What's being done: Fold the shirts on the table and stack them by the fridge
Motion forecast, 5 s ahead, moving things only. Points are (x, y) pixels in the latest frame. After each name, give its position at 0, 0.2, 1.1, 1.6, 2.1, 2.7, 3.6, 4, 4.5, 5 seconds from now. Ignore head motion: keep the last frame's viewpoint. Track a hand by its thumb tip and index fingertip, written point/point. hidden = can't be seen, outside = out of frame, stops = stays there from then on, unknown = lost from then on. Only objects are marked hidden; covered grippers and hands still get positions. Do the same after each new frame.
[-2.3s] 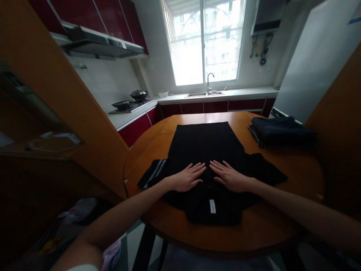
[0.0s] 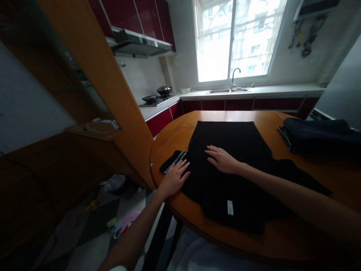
left hand: (190, 172)/(191, 163) (188, 171)/(189, 164) (169, 165)/(167, 167) (203, 141)/(202, 142) (195, 150)/(193, 152) (197, 162)/(198, 157) (187, 169)/(191, 169) (195, 168)/(191, 156) (196, 155)/(193, 148) (201, 137)/(199, 133)
right hand: (208, 160)/(204, 152) (202, 164)/(200, 155) (204, 164)/(202, 157) (210, 146)/(205, 145) (206, 160)/(201, 149) (207, 159)/(204, 154) (203, 164)/(199, 156) (201, 166)/(199, 156) unknown

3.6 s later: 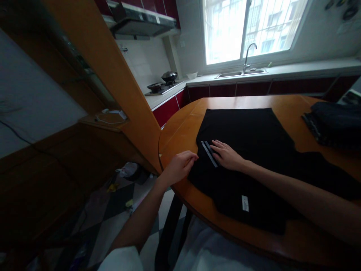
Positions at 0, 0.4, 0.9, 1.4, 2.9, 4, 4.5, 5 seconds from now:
left hand: (196, 160)/(201, 161) (204, 160)/(200, 146) (205, 146)/(202, 139) (210, 126)/(208, 121) (205, 123)/(206, 119) (200, 143)/(204, 130) (199, 126)/(199, 122) (227, 151)/(234, 142)

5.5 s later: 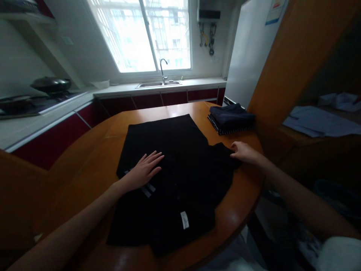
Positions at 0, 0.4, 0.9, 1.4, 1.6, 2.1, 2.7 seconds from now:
left hand: (161, 168)/(167, 156) (193, 144)/(192, 141) (195, 157)/(198, 153) (193, 157)/(197, 153) (192, 159)/(196, 153) (195, 160)/(198, 152) (165, 141)/(169, 138)
right hand: (231, 155)/(229, 148) (206, 139)/(201, 134) (206, 141)/(207, 145) (208, 144)/(208, 145) (209, 141)/(208, 143) (205, 175)/(197, 161) (199, 143)/(194, 140)

